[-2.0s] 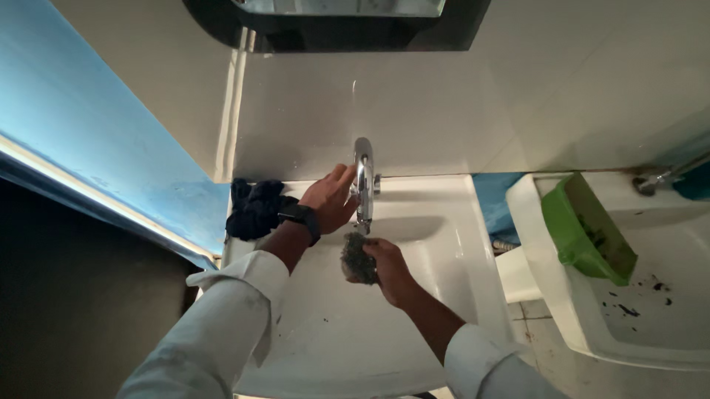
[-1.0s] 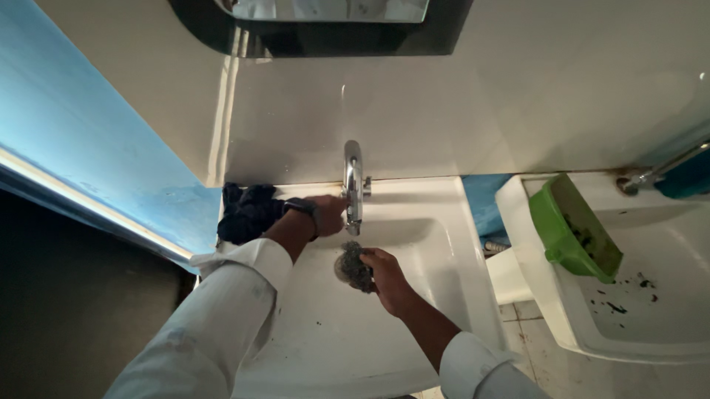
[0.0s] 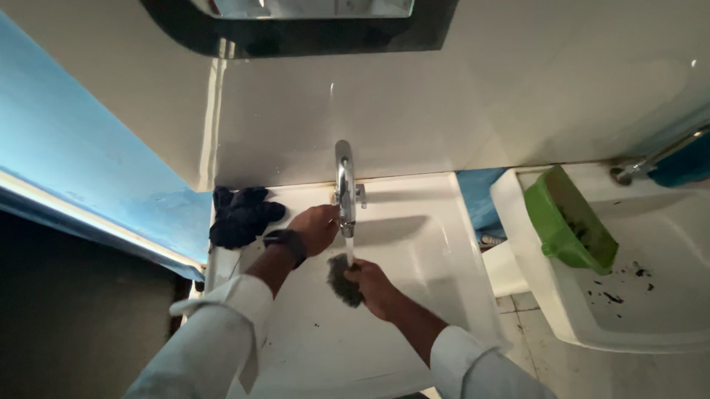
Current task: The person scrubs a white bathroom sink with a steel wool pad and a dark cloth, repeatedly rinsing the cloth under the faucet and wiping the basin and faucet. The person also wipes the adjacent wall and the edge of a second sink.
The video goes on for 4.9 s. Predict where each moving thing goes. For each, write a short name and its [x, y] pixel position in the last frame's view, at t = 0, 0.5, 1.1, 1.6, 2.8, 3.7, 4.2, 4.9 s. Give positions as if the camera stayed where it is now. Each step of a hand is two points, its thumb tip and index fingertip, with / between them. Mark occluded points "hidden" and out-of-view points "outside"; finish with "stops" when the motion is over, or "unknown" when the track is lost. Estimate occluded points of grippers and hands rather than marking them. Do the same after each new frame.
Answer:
steel wool pad: [343, 280] [340, 262] [353, 269] [347, 275] [408, 206] stops
dark cloth: [242, 216] [242, 216] [242, 216] [242, 216] [242, 216] [250, 221] [274, 299] [240, 260]
chrome faucet handle: [362, 196] [362, 196] [362, 196] [362, 196] [354, 197] [349, 192] stops
left hand: [337, 222]/[341, 217] [328, 264]/[331, 256] [342, 255]/[346, 260] [332, 263]/[336, 261] [352, 194]/[357, 183] [260, 233]/[259, 214] [268, 298]/[274, 267] [224, 283]/[205, 257]
right hand: [346, 272]/[338, 267] [347, 263]/[347, 255] [359, 261]/[353, 257] [351, 269]/[354, 260] [412, 228]/[411, 212] [332, 275]/[340, 254] [295, 311]/[309, 287] [255, 277]/[256, 260]

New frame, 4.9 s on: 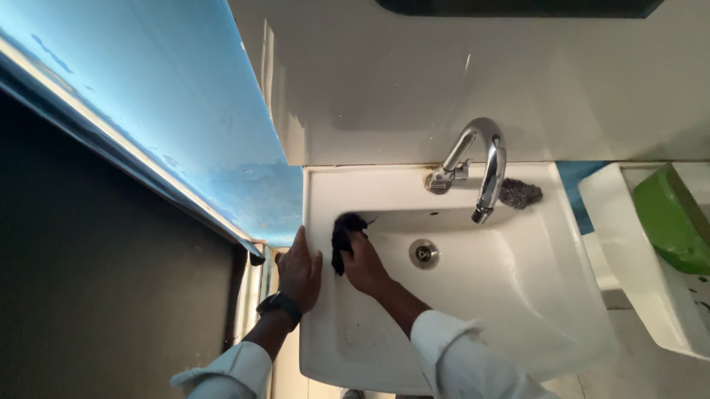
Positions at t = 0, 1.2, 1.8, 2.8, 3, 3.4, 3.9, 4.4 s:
dark cloth: [345, 236] [332, 282] [356, 189] [363, 197] [326, 227] [340, 338] [399, 356] [377, 318]
left hand: [319, 257]/[300, 229] [299, 248]/[302, 226] [310, 250]/[299, 223] [307, 257]/[301, 227] stops
right hand: [345, 253]/[344, 236] [325, 316]/[320, 298] [348, 205]/[344, 186] [358, 218]/[357, 201] [327, 259]/[321, 243] [344, 380]/[327, 359] [415, 394]/[392, 382] [389, 333]/[376, 331]

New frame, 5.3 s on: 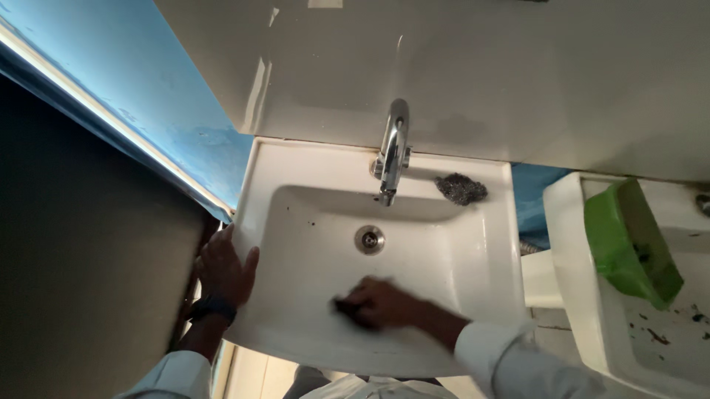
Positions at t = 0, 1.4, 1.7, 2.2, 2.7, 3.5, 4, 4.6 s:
dark cloth: [355, 311] [396, 295] [445, 321] [328, 320] [295, 240] [327, 226] [332, 272] [351, 275]
right hand: [363, 315]/[346, 303] [405, 303]/[397, 297] [448, 333]/[445, 332] [345, 334]/[324, 328] [309, 252]/[297, 251] [332, 237]/[334, 211] [347, 286]/[328, 278] [365, 275]/[354, 268]

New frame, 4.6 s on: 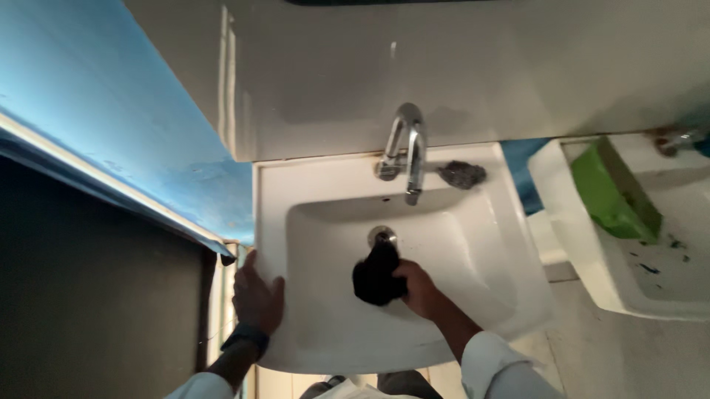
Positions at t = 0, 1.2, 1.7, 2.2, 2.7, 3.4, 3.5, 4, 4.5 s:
dark cloth: [378, 276] [390, 246] [383, 229] [408, 224] [374, 251] [421, 223] [428, 227] [384, 241] [385, 231]
left hand: [280, 284]/[250, 254] [389, 195]/[405, 176] [376, 213]/[381, 211] [381, 207]/[371, 218] [338, 228]/[355, 232] [412, 232]/[413, 227] [408, 218]/[410, 231] [379, 211]/[385, 210] [349, 196]/[348, 203]
right hand: [393, 273]/[379, 269] [403, 231]/[393, 224] [384, 201]/[389, 213] [459, 215]/[448, 216] [391, 234]/[385, 210] [438, 198]/[425, 171] [445, 202]/[432, 170] [409, 235]/[417, 220] [415, 220]/[406, 214]

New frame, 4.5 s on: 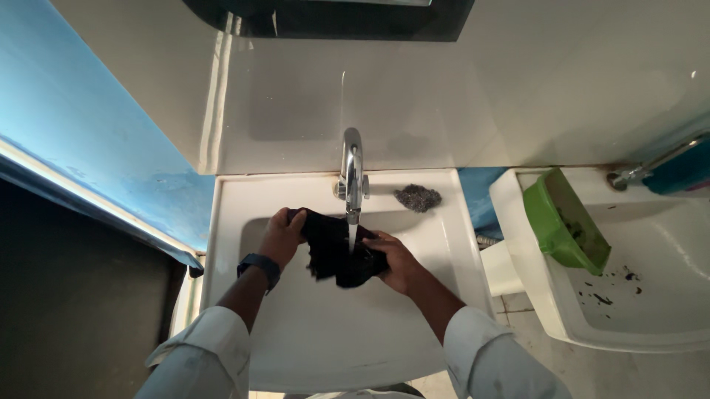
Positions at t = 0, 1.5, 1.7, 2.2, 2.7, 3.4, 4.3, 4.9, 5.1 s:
dark cloth: [337, 250] [343, 243] [338, 238] [346, 243] [349, 262] [356, 263] [356, 264] [359, 250] [354, 241]
left hand: [304, 214]/[304, 221] [284, 268]/[276, 262] [276, 255]/[274, 250] [274, 245]/[275, 203] [288, 247]/[275, 244] [347, 268]/[358, 265] [341, 280]/[345, 255] [331, 253]/[324, 244] [328, 246]/[312, 243]
right hand: [366, 240]/[361, 234] [404, 258]/[407, 240] [401, 240]/[412, 228] [423, 246]/[426, 238] [412, 251]/[425, 249] [354, 285]/[360, 263] [377, 259]/[366, 250] [400, 229]/[387, 219] [397, 229]/[391, 218]

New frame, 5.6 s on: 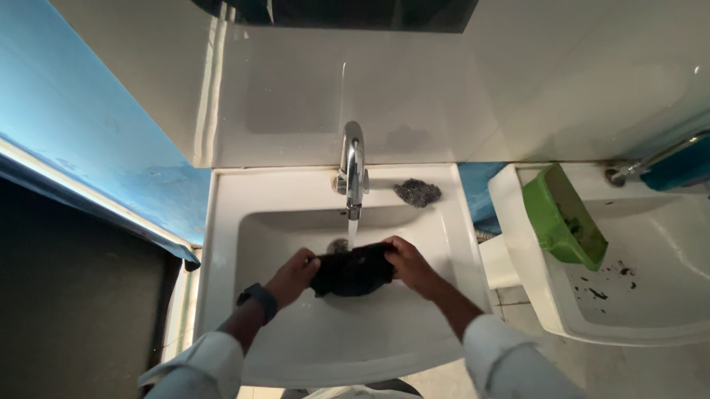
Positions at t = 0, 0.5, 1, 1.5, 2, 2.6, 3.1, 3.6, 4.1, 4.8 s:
dark cloth: [352, 270] [351, 283] [347, 277] [351, 274] [348, 261] [343, 288] [356, 283] [356, 276] [346, 259] [372, 262]
left hand: [323, 261]/[320, 261] [324, 293]/[317, 269] [324, 293]/[325, 285] [318, 245]/[317, 251] [322, 286]/[327, 253] [321, 311]/[325, 283] [337, 256]/[332, 262] [352, 270]/[358, 254] [319, 225]/[327, 227] [365, 170]/[365, 173]
right hand: [387, 255]/[381, 252] [369, 282]/[387, 257] [373, 285]/[369, 279] [379, 249]/[382, 244] [374, 269]/[369, 255] [351, 311]/[345, 290] [365, 268]/[363, 277] [375, 235]/[350, 258] [358, 246]/[347, 243] [369, 278]/[374, 250]

